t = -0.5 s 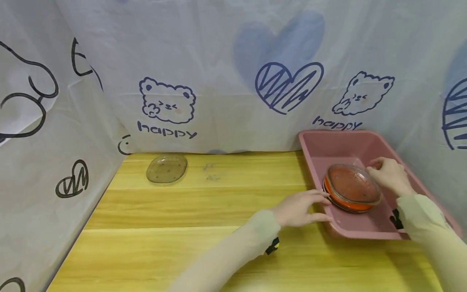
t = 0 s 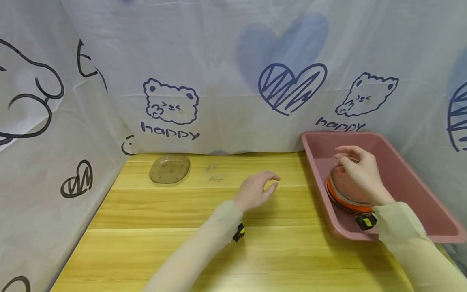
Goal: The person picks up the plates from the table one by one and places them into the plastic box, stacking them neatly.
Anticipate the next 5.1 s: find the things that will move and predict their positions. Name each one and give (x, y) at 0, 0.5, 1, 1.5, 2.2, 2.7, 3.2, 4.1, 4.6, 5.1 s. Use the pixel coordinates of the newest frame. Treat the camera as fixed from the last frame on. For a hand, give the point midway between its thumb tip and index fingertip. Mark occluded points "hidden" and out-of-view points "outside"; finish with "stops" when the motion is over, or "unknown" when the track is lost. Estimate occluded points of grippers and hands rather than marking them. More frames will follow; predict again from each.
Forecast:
translucent brown plate: (170, 169) (170, 169) (170, 169) (170, 168) (169, 170) (171, 171) (182, 175) (192, 186) stops
left hand: (274, 180) (216, 165) (184, 168) (175, 174) (163, 177) (165, 176) (169, 177) (174, 175) (176, 189) (177, 184)
right hand: (330, 153) (277, 164) (250, 181) (244, 184) (242, 187) (242, 185) (243, 185) (237, 185) (235, 186) (233, 186)

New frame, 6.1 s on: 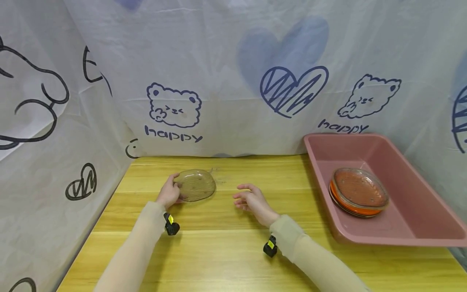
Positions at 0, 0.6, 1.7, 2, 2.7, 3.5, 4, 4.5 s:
translucent brown plate: (195, 185) (201, 182) (238, 181) (244, 183) (250, 187) (252, 185) (260, 178) (271, 169)
left hand: (180, 177) (186, 172) (220, 169) (225, 170) (231, 172) (228, 169) (230, 171) (238, 172)
right hand: (236, 188) (246, 187) (265, 174) (265, 173) (259, 181) (263, 179) (271, 172) (282, 163)

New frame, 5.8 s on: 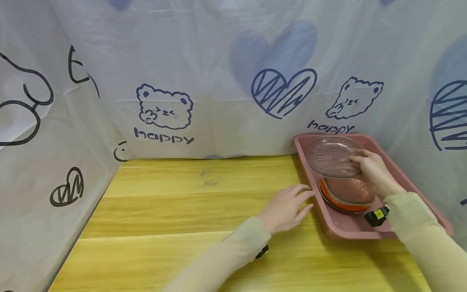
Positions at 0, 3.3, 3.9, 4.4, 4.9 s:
left hand: (308, 196) (326, 217) stops

